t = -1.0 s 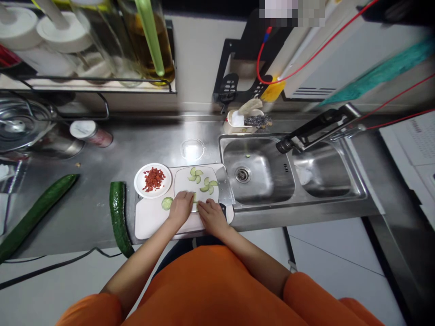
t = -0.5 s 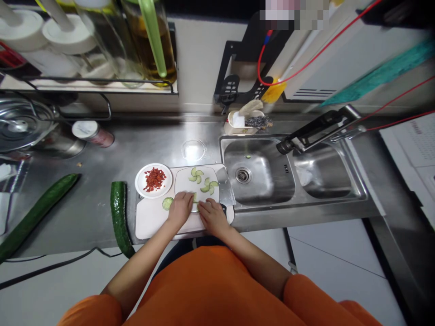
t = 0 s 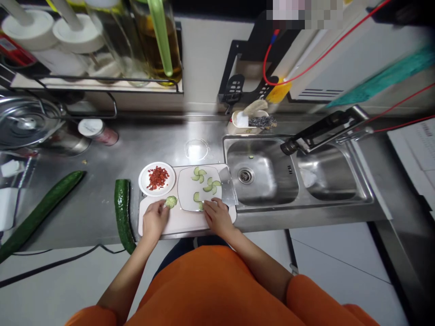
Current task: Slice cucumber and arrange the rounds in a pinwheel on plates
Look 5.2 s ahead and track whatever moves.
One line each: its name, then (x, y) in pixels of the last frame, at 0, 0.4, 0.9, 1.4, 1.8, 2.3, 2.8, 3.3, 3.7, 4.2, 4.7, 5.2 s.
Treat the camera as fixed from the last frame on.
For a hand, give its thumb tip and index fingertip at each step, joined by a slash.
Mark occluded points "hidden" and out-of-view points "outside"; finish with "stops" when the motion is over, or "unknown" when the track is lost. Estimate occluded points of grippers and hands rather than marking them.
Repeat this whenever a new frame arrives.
thin cucumber slice: (171, 202) (171, 201) (180, 205) (189, 202) (192, 199) (195, 203) (197, 205) (196, 205) stops
left hand: (166, 206)/(165, 201) (168, 205)/(165, 204) (180, 206)/(176, 206) (190, 202)/(187, 201) (190, 199)/(187, 197) (191, 204)/(194, 202) (195, 212)/(200, 208) (196, 212)/(199, 208) (196, 214)/(199, 208) (194, 215)/(197, 210) (194, 216)/(196, 209) (177, 209)/(178, 203)
right hand: (206, 211)/(201, 205) (206, 212)/(201, 206) (194, 203)/(185, 196) (196, 200)/(191, 198) (196, 195)/(195, 196) (201, 194)/(201, 194) (204, 195)/(203, 197) (202, 196)/(202, 197) (203, 196)/(204, 198) (205, 202)/(202, 201) stops

